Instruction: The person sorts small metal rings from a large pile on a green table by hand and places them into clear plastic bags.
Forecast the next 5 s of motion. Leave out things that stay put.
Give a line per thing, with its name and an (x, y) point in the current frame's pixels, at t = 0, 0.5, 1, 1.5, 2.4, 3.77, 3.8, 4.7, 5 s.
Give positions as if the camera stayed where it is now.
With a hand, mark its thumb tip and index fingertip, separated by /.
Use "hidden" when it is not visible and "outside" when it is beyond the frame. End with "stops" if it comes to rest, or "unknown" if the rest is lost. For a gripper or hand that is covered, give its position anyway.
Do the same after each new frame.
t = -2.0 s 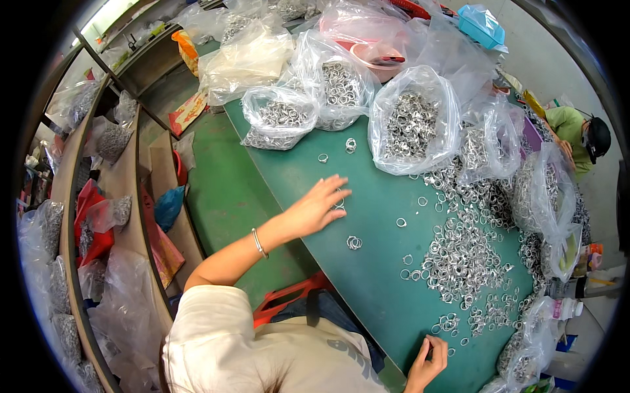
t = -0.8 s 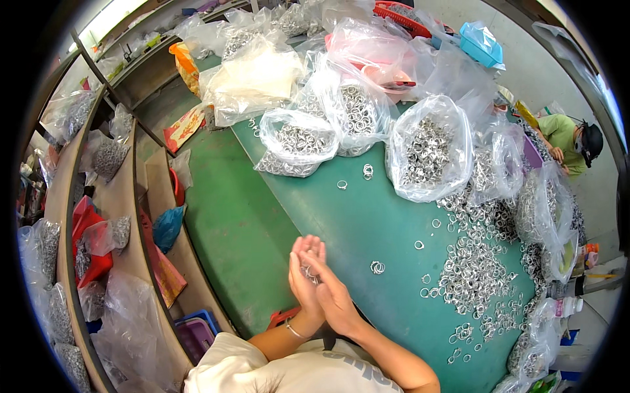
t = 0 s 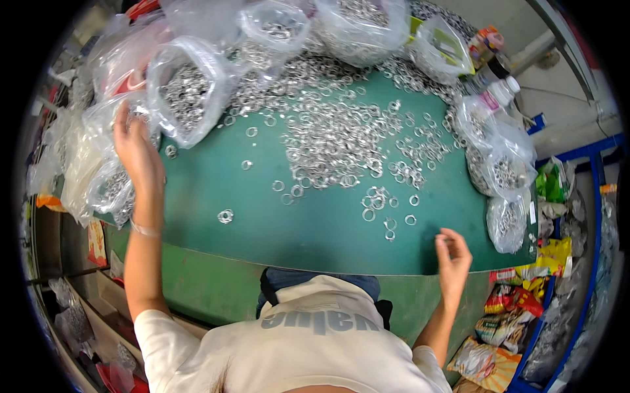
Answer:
silver metal ring: (411, 220) (411, 220) (410, 229) (383, 227) (362, 198) (241, 196) (233, 198) hidden hidden
silver metal ring: (390, 235) (385, 236) (381, 237) (380, 248) (380, 248) (380, 248) (380, 248) hidden hidden
left hand: (139, 121)/(132, 108) (382, 252)/(396, 233) (377, 260)/(391, 240) (371, 237)/(374, 225) (352, 205)/(355, 198) (236, 200)/(238, 191) (231, 203)/(233, 196) (260, 212)/(256, 189) (285, 206)/(288, 185)
right hand: (433, 240)/(437, 229) (418, 235)/(419, 223) (402, 235)/(408, 226) (380, 237)/(382, 225) (376, 221)/(375, 205) (406, 231)/(406, 221) (405, 231)/(406, 221) (310, 217)/(303, 195) (368, 238)/(369, 219)

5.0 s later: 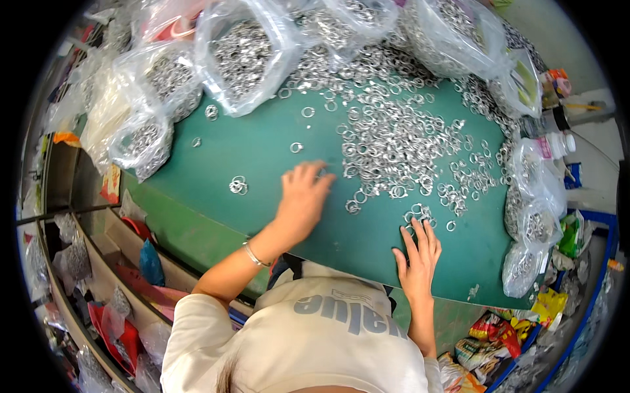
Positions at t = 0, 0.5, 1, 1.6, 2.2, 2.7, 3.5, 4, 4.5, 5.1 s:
silver metal ring: hidden hidden hidden (455, 223) (473, 248) hidden hidden hidden hidden hidden
left hand: (326, 196)/(335, 176) (354, 174)/(378, 160) (425, 238)/(444, 226) (442, 220)/(456, 212) (439, 238)/(450, 226) (435, 240)/(447, 230) (434, 206)/(453, 199) (437, 228)/(441, 220) (439, 199)/(446, 193) (428, 181)/(439, 178)
right hand: (398, 247)/(404, 229) (462, 247)/(467, 241) (449, 257)/(455, 250) (449, 228)/(456, 227) (473, 243)/(471, 237) (536, 189)/(540, 178) (486, 224)/(488, 217) (445, 242)/(448, 237) (457, 208)/(462, 202) (457, 219)/(458, 214)

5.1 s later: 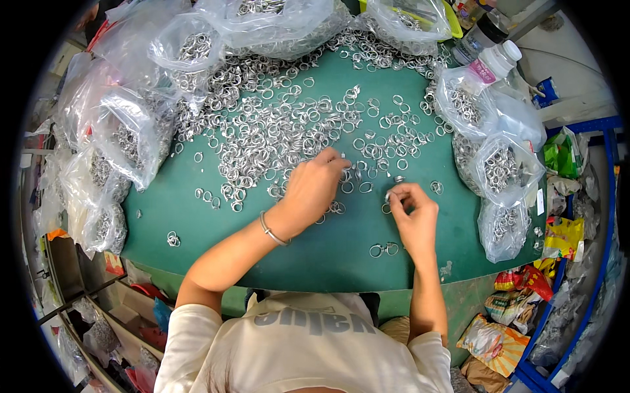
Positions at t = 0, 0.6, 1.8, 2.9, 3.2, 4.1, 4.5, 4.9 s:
silver metal ring: hidden hidden hidden hidden (397, 177) (397, 177) (397, 177) (381, 180)
left hand: (337, 171)/(349, 162) (337, 174)/(344, 166) (357, 146)/(359, 136) (361, 197)/(364, 185) (369, 231)/(374, 221) (389, 226)/(399, 219) (394, 184)/(398, 175) (377, 177)/(373, 176)
right hand: (392, 198)/(392, 192) (367, 173)/(372, 167) (389, 177)/(392, 172) (400, 202)/(398, 194) (411, 226)/(411, 223) (424, 225)/(427, 219) (435, 195)/(433, 189) (424, 190)/(424, 187)

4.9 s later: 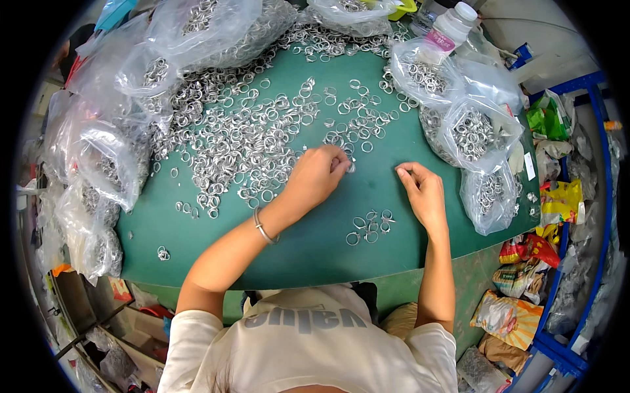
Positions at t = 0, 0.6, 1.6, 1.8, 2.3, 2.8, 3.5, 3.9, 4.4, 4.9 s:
left hand: (345, 165)/(342, 164) (343, 169)/(342, 171) (409, 94)/(403, 90) (416, 88)/(410, 88) (411, 82)/(409, 78) (464, 110)/(459, 103) (354, 129)/(353, 120) (344, 129)/(342, 124) (347, 115)/(348, 118) (351, 54)/(343, 36)
right hand: (398, 171)/(398, 167) (371, 157)/(377, 145) (404, 159)/(392, 159) (408, 167)/(396, 164) (400, 153)/(394, 149) (391, 152)/(385, 150) (392, 145)/(386, 138) (387, 147)/(391, 135) (375, 151)/(374, 143) (399, 136)/(395, 133)

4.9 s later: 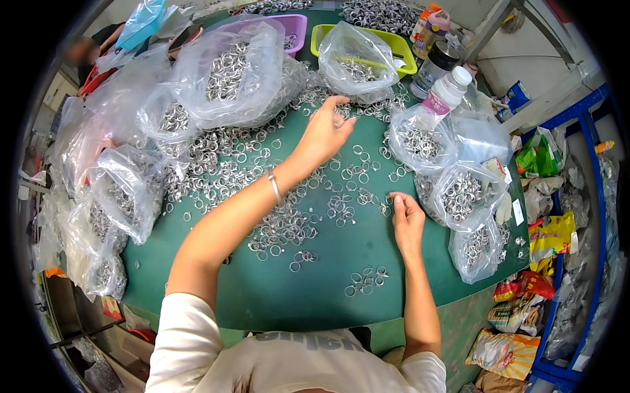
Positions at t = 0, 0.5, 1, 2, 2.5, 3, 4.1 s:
few silver rings: hidden hidden hidden hidden (363, 169) (357, 184) (347, 206)
left hand: (355, 122)/(349, 103) (354, 172)/(353, 161) (348, 165)/(348, 152) (376, 172)/(379, 162) (371, 144)/(385, 162) (367, 156)/(383, 178) (365, 193)/(371, 200)
right hand: (394, 197)/(391, 193) (385, 198)/(385, 190) (385, 167)/(388, 157) (402, 182)/(403, 179) (411, 208)/(406, 209) stops

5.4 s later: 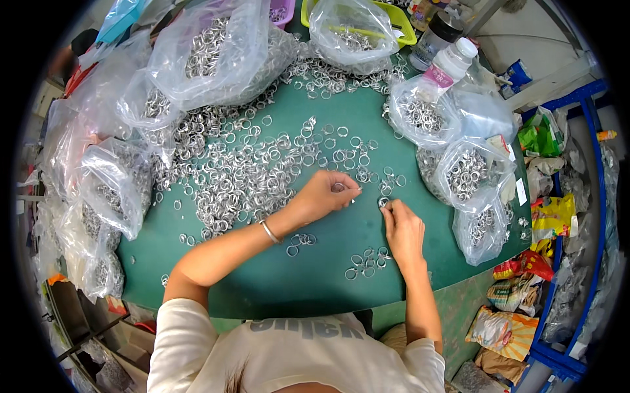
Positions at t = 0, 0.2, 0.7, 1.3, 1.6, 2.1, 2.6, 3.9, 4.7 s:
handful of silver rings: hidden hidden (397, 221) hidden hidden hidden (396, 236) (407, 239) hidden
few silver rings: (339, 188) (341, 189) (353, 200) (358, 207) (358, 209) (353, 212) (353, 213) hidden hidden
silver metal ring: (383, 202) (383, 197) (379, 201) (381, 204) (378, 206) (376, 211) (377, 217) hidden hidden
left hand: (360, 194)/(358, 196) (359, 195)/(357, 196) (376, 206)/(374, 209) (376, 210)/(372, 207) (377, 214)/(373, 209) (376, 226)/(372, 214) (373, 219)/(369, 214) (341, 200)/(351, 201) (342, 177)/(341, 166)
right hand: (386, 207)/(390, 207) (384, 205)/(392, 204) (376, 210)/(377, 208) (387, 208)/(387, 206) (386, 211)/(386, 208) (377, 222)/(378, 217) (386, 223)/(386, 222) (415, 214)/(410, 227) (387, 190)/(392, 178)

